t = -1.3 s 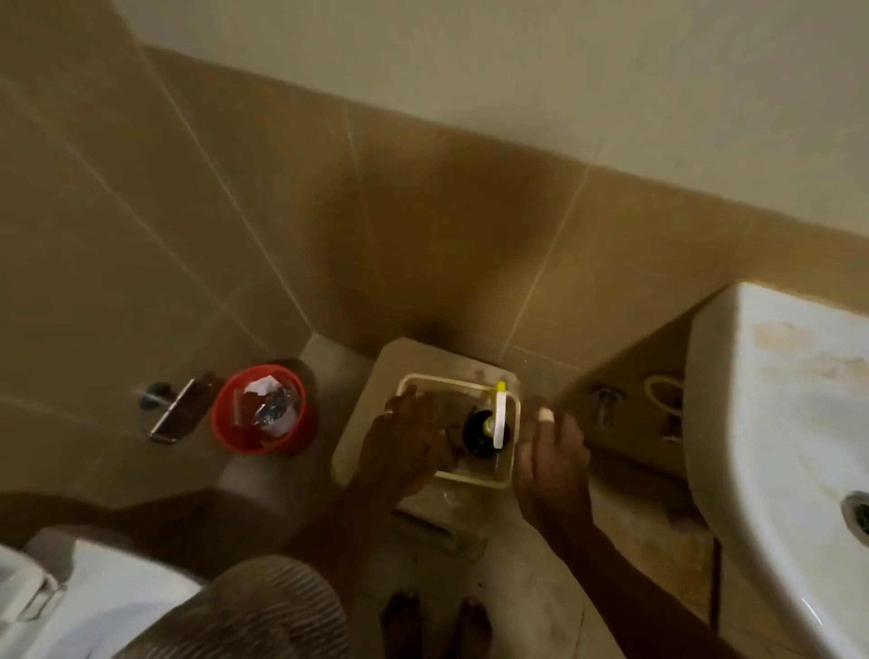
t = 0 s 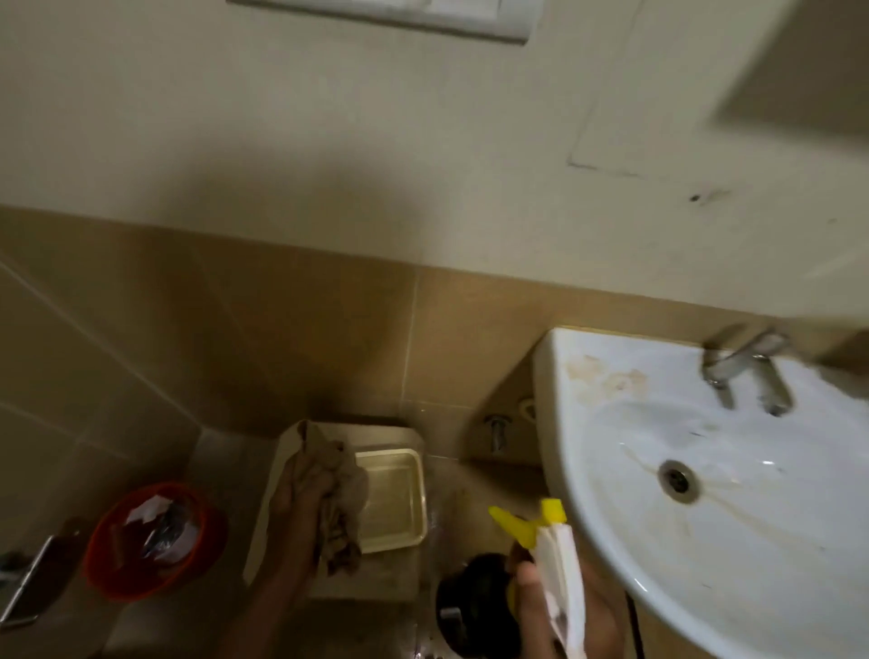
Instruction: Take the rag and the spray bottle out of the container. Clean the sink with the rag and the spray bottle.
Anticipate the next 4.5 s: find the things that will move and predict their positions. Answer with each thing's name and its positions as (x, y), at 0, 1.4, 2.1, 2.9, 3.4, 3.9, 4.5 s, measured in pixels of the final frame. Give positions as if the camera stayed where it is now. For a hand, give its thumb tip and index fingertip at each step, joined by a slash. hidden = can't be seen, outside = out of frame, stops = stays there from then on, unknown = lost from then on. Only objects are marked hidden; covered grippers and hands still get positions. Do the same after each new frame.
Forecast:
brown rag: (337, 496) (673, 361) (676, 390) (607, 409) (637, 534) (783, 652) (710, 359)
black spray bottle with yellow trigger: (500, 598) (837, 587) (860, 593) (833, 599) (858, 628) outside outside
left hand: (335, 471)/(331, 453) (646, 387)/(667, 339) (651, 391)/(682, 380) (602, 418)/(603, 398) (629, 534)/(633, 519) outside (690, 367)/(707, 352)
right hand: (506, 572)/(500, 516) (814, 463)/(784, 487) (845, 468)/(813, 508) (825, 470)/(766, 484) (845, 485)/(798, 507) outside outside

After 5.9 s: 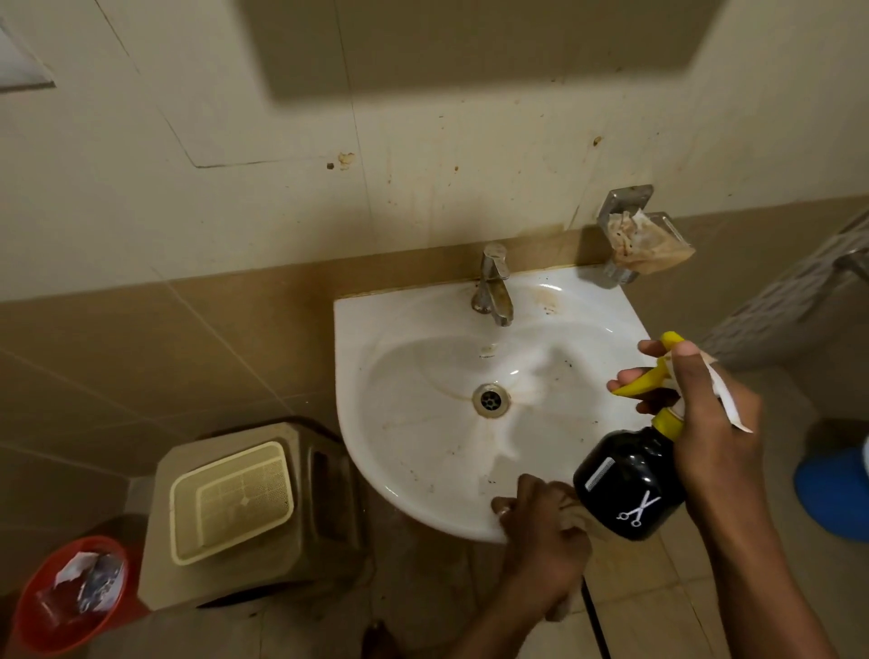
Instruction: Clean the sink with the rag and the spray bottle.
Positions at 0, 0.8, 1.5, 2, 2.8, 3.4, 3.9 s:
brown rag: (576, 523) (580, 499) (583, 482) (539, 444) (511, 444) (644, 468) (496, 449)
black spray bottle with yellow trigger: (638, 465) (598, 515) (747, 540) (734, 493) (747, 541) (796, 535) (774, 507)
left hand: (568, 527)/(582, 507) (436, 443)/(415, 427) (573, 482)/(550, 471) (539, 428)/(541, 406) (509, 447)/(506, 437) (629, 476)/(649, 461) (489, 454)/(503, 441)
right hand: (687, 349)/(639, 361) (587, 394)/(550, 412) (765, 409)/(700, 431) (782, 368)/(710, 394) (797, 420)/(716, 438) outside/(779, 413) outside/(794, 374)

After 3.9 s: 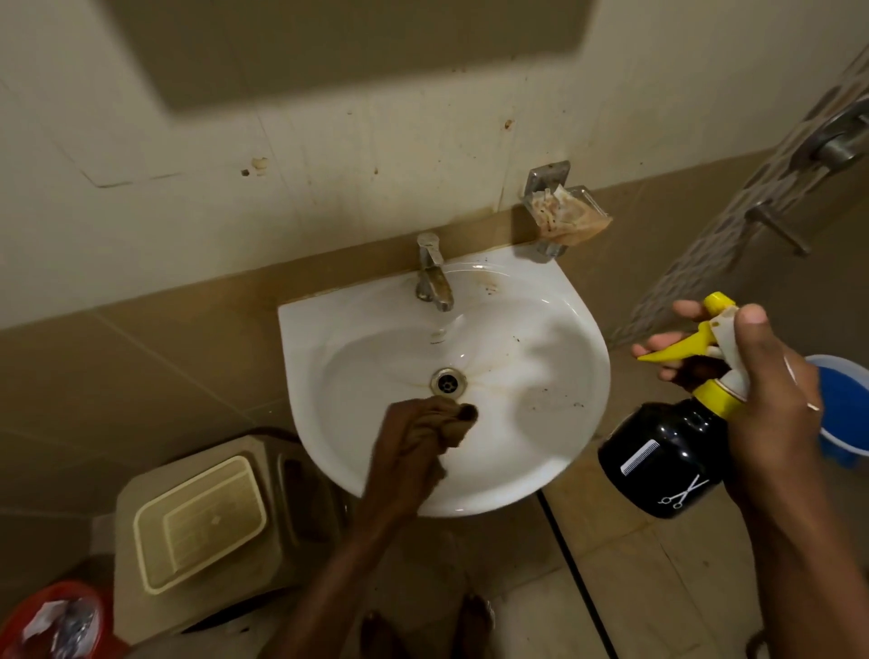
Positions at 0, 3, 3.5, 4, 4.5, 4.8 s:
brown rag: (443, 428) (490, 358) (513, 329) (584, 334) (528, 374) (563, 381)
black spray bottle with yellow trigger: (671, 440) (798, 463) (604, 424) (656, 382) (675, 407) (692, 467)
left hand: (437, 433)/(448, 420) (489, 349)/(477, 344) (524, 338)/(492, 333) (595, 344)/(579, 329) (517, 349)/(527, 349) (578, 382)/(568, 398)
right hand: (744, 309)/(673, 322) outside/(775, 355) (619, 333)/(590, 350) (691, 290)/(655, 304) (720, 308)/(678, 319) (737, 366)/(692, 375)

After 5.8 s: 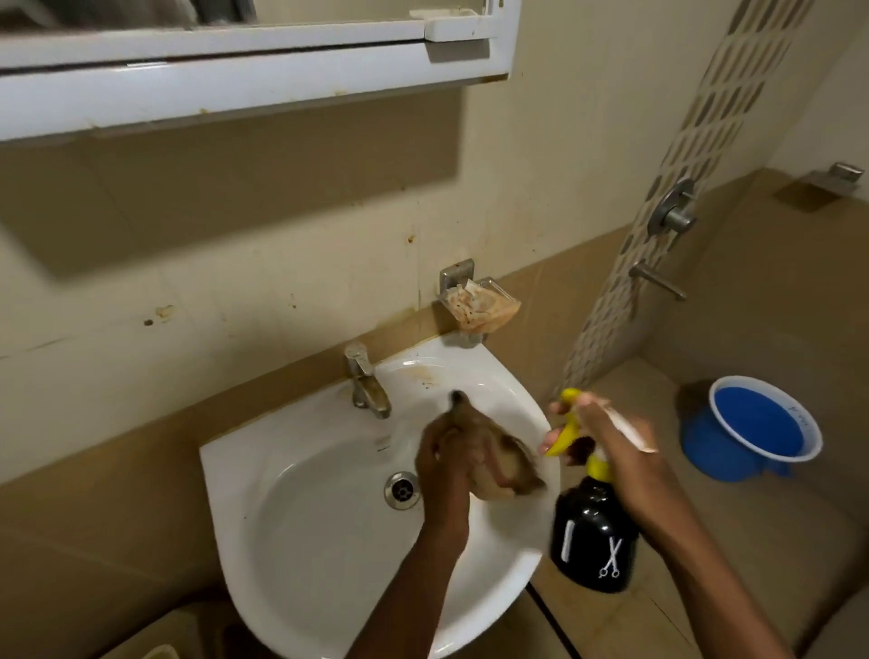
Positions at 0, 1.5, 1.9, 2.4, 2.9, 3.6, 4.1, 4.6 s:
brown rag: (492, 454) (434, 364) (511, 373) (581, 471) (435, 353) (526, 380) (572, 493) (524, 627)
black spray bottle with yellow trigger: (593, 516) (594, 472) (641, 491) (656, 496) (665, 501) (685, 502) (675, 510) (581, 531)
left hand: (457, 432)/(466, 416) (449, 376)/(414, 363) (517, 389)/(502, 372) (588, 475)/(571, 465) (442, 370)/(429, 355) (553, 394)/(539, 392) (583, 511)/(575, 487) (531, 650)/(529, 645)
right hand: (575, 393)/(550, 419) (571, 383)/(553, 411) (626, 398)/(603, 427) (651, 394)/(626, 421) (673, 395)/(630, 426) (695, 395)/(651, 428) (675, 405)/(636, 438) (568, 424)/(543, 447)

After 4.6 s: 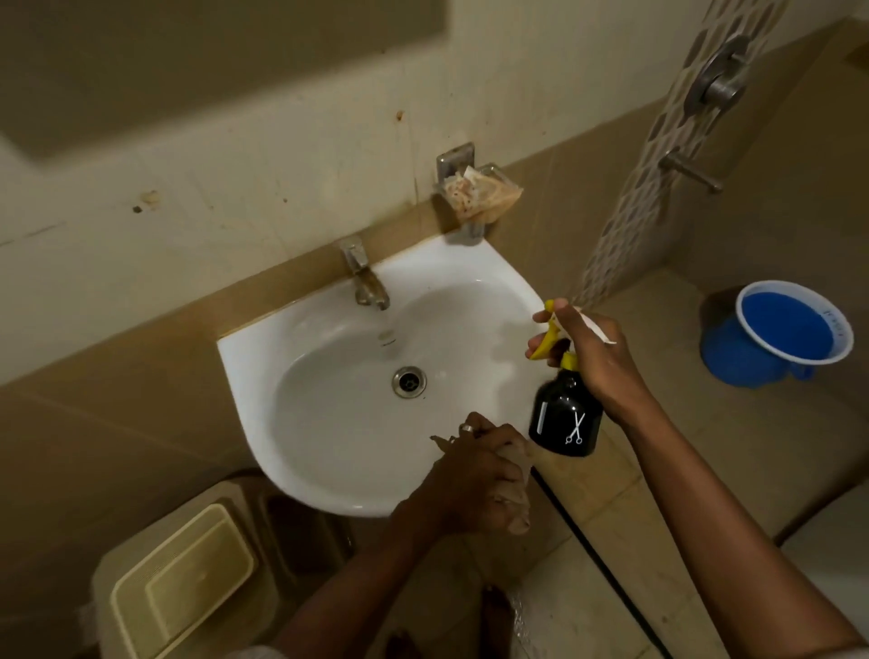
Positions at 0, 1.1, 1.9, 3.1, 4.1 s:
brown rag: (511, 482) (449, 373) (329, 462) (267, 366) (491, 489)
black spray bottle with yellow trigger: (566, 401) (499, 412) (447, 420) (383, 403) (439, 387)
left hand: (515, 499)/(514, 495) (435, 380)/(449, 372) (328, 436)/(330, 438) (258, 372)/(272, 368) (494, 490)/(501, 487)
right hand: (560, 301)/(535, 327) (496, 315)/(475, 341) (437, 310)/(417, 339) (377, 286)/(352, 311) (444, 251)/(411, 274)

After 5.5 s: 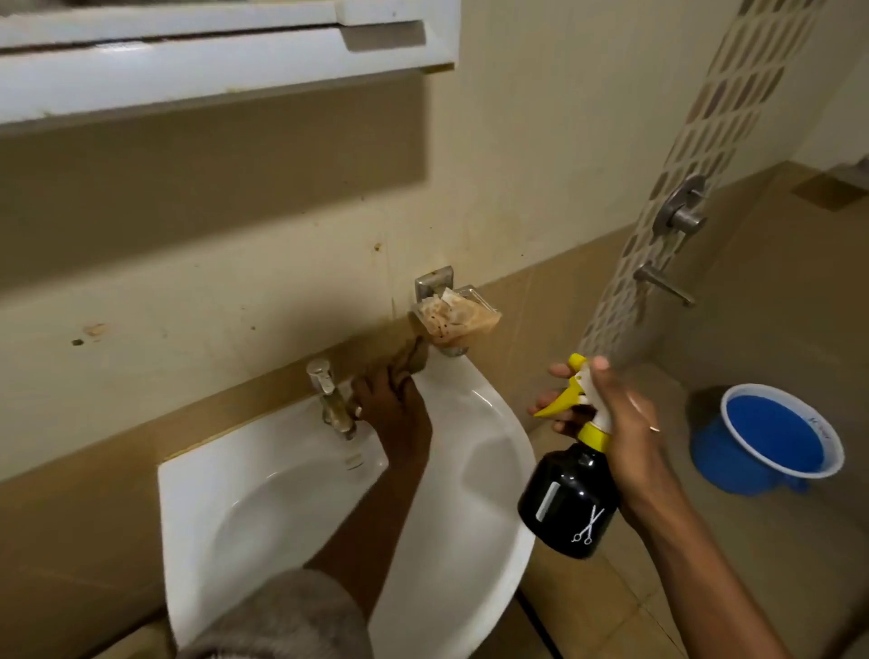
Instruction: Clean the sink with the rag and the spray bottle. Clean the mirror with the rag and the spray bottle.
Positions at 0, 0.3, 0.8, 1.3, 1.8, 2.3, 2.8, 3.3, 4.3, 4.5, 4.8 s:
brown rag: (405, 361) (403, 374) (520, 429) (463, 415) (412, 496) (468, 597) outside hidden hidden hidden hidden
black spray bottle with yellow trigger: (572, 482) (571, 482) (608, 486) (578, 516) (590, 544) (563, 555) outside hidden hidden hidden hidden
left hand: (406, 384)/(393, 372) (409, 389)/(387, 383) (523, 441)/(529, 432) (449, 434)/(465, 412) (421, 503)/(412, 497) (482, 619)/(470, 595) outside unknown
right hand: (593, 362)/(550, 372) (587, 375)/(549, 388) (624, 375)/(585, 385) (592, 400)/(546, 431) (603, 422)/(554, 458) (583, 416)/(527, 447) (514, 505)/(444, 462) unknown

